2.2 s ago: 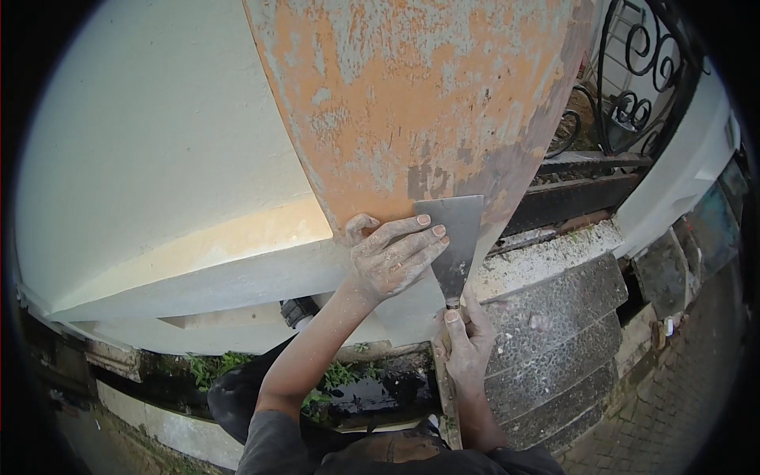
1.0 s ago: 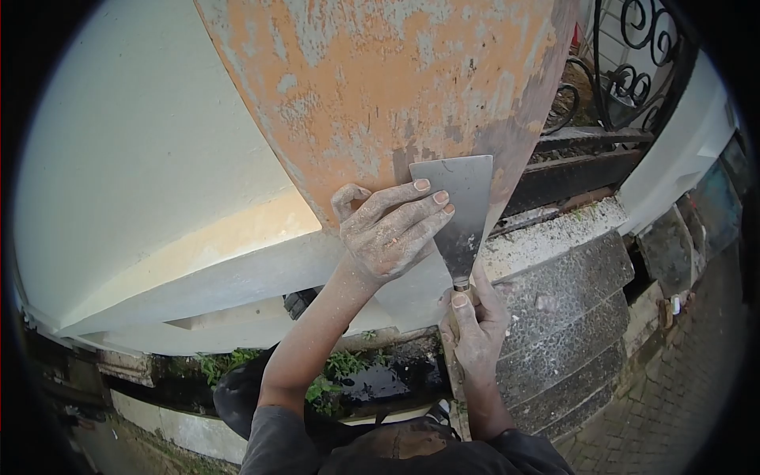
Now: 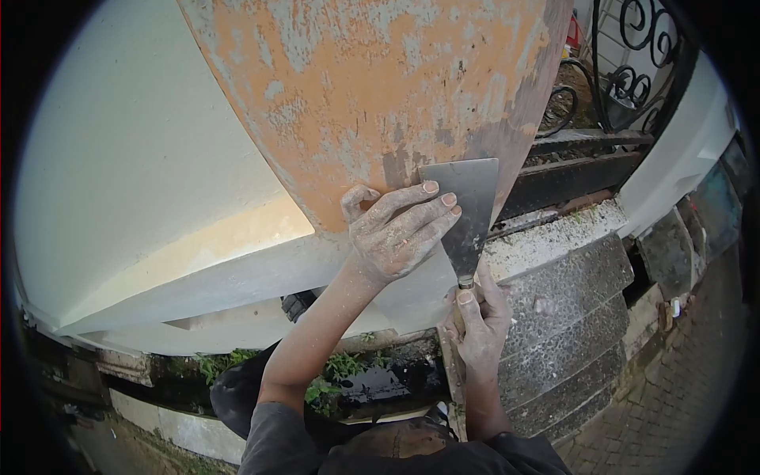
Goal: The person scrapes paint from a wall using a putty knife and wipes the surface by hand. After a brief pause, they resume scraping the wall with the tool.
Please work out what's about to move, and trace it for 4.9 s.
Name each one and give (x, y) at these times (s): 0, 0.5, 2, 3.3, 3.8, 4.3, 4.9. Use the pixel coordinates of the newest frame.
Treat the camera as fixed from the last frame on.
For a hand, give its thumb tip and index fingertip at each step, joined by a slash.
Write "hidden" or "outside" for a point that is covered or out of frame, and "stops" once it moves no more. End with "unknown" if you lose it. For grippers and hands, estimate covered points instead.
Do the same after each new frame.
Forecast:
metal putty knife with wooden handle: (464, 246) (465, 253) (454, 254) (444, 258) (436, 260) (433, 265) (435, 247)
left hand: (435, 225)/(452, 216) (438, 232)/(452, 223) (427, 240)/(441, 231) (416, 237)/(430, 235) (410, 235)/(423, 233) (412, 241)/(424, 238) (410, 224)/(422, 219)
right hand: (460, 294)/(475, 257) (462, 300)/(475, 264) (450, 303)/(464, 267) (441, 304)/(457, 268) (435, 305)/(450, 270) (431, 314)/(446, 276) (436, 298)/(450, 256)

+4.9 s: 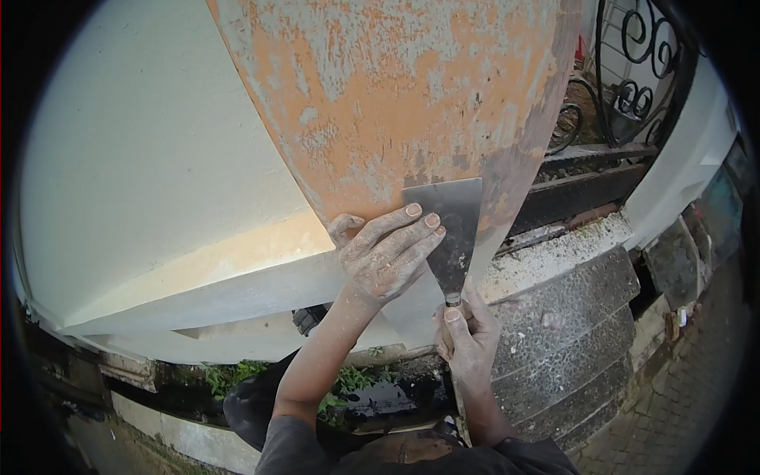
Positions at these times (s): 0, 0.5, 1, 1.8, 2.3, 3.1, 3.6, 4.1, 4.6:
metal putty knife with wooden handle: (450, 264) (453, 273) (464, 261) (474, 255) (477, 247) (478, 250) (471, 252) (466, 262) (463, 264)
left hand: (427, 241)/(439, 237) (429, 250)/(444, 242) (436, 237)/(451, 232) (446, 232)/(462, 225) (450, 226)/(465, 217) (447, 224)/(463, 220) (442, 226)/(459, 220) (437, 242)/(452, 236) (433, 232)/(448, 227)
right hand: (449, 311)/(462, 272) (455, 317)/(469, 278) (466, 311)/(479, 270) (470, 310)/(485, 271) (475, 303)/(490, 264) (477, 307)/(490, 267) (471, 303)/(486, 262) (465, 316)/(480, 275) (462, 317)/(478, 276)

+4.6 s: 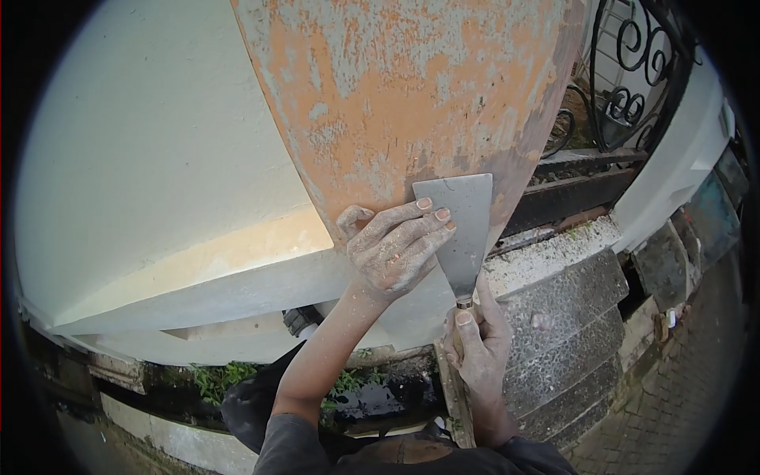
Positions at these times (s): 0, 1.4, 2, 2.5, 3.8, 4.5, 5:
metal putty knife with wooden handle: (461, 262) (456, 263) (459, 249) (458, 255) (462, 242) (458, 241) (532, 311)
left hand: (432, 231)/(448, 226) (426, 239)/(440, 234) (426, 220)/(442, 218) (427, 222)/(441, 219) (433, 218)/(448, 215) (425, 206)/(442, 204) (436, 203)/(437, 145)
right hand: (459, 315)/(474, 275) (453, 316)/(470, 274) (457, 306)/(474, 262) (459, 308)/(473, 262) (464, 302)/(478, 255) (458, 296)/(474, 247) (529, 347)/(542, 318)

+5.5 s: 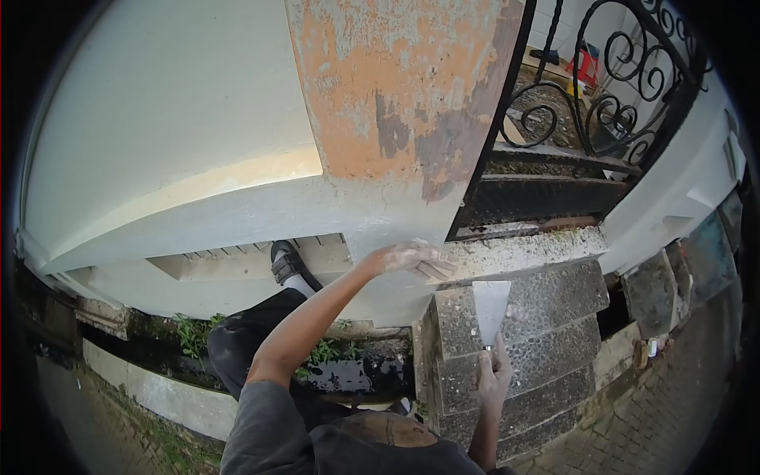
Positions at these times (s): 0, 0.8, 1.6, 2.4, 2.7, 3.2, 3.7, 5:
metal putty knife with wooden handle: (489, 329) (494, 327) (461, 272) (429, 206) (426, 201) (427, 205) (434, 210) (435, 214)
left hand: (434, 292)/(437, 267) (424, 265)/(443, 253) (410, 222)/(423, 213) (410, 201)/(412, 179) (406, 195)/(410, 176) (406, 194)/(411, 180) (419, 207)/(418, 185) (423, 210)/(423, 191)
right hand: (484, 354)/(498, 333) (487, 353)/(503, 331) (460, 306)/(472, 278) (427, 244)/(438, 220) (426, 243)/(438, 220) (427, 246)/(439, 221) (433, 247)/(445, 221) (432, 254)/(443, 230)

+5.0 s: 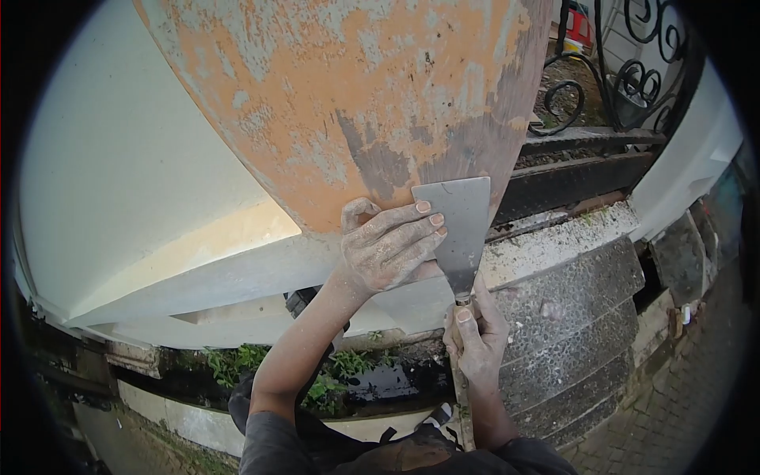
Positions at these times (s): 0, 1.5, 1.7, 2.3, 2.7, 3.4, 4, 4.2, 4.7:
metal putty knife with wooden handle: (460, 262) (463, 252) (458, 257) (452, 262) (447, 262) (440, 271) (436, 274) stops
left hand: (443, 264)/(439, 239) (446, 253)/(442, 229) (440, 257)/(438, 231) (437, 265)/(432, 242) (433, 263)/(428, 236) (425, 264)/(422, 246) (421, 271)/(417, 249) (424, 276)/(420, 254) (426, 276)/(419, 254)
right hand: (460, 312)/(471, 274) (463, 302)/(478, 264) (460, 308)/(472, 268) (453, 314)/(467, 274) (443, 310)/(459, 272) (439, 317)/(454, 279) (435, 318)/(451, 282) stops

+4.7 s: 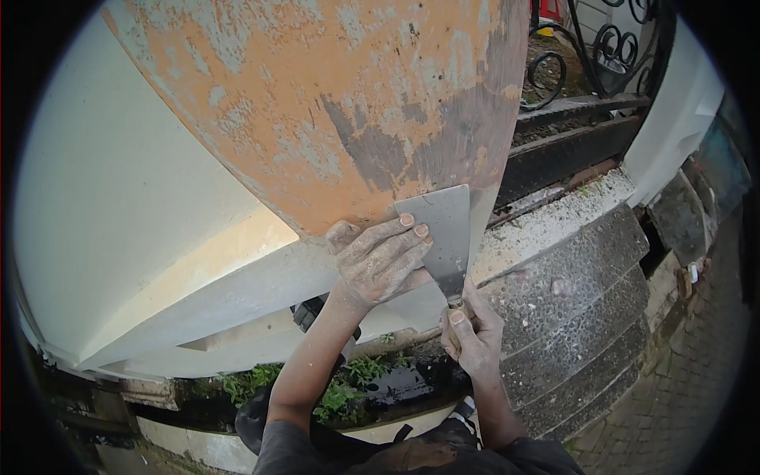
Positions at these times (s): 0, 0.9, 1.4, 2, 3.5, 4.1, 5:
metal putty knife with wooden handle: (448, 268) (441, 263) (440, 262) (443, 257) (453, 251) (462, 244) (484, 235)
left hand: (436, 266)/(426, 244) (423, 259)/(418, 245) (422, 258)/(416, 240) (428, 260)/(423, 237) (437, 253)/(429, 230) (441, 245)/(435, 225) (463, 236)/(451, 213)
right hand: (453, 314)/(462, 276) (443, 310)/(456, 269) (445, 307)/(454, 268) (446, 305)/(459, 265) (459, 298)/(469, 258) (467, 295)/(475, 255) (495, 287)/(501, 247)

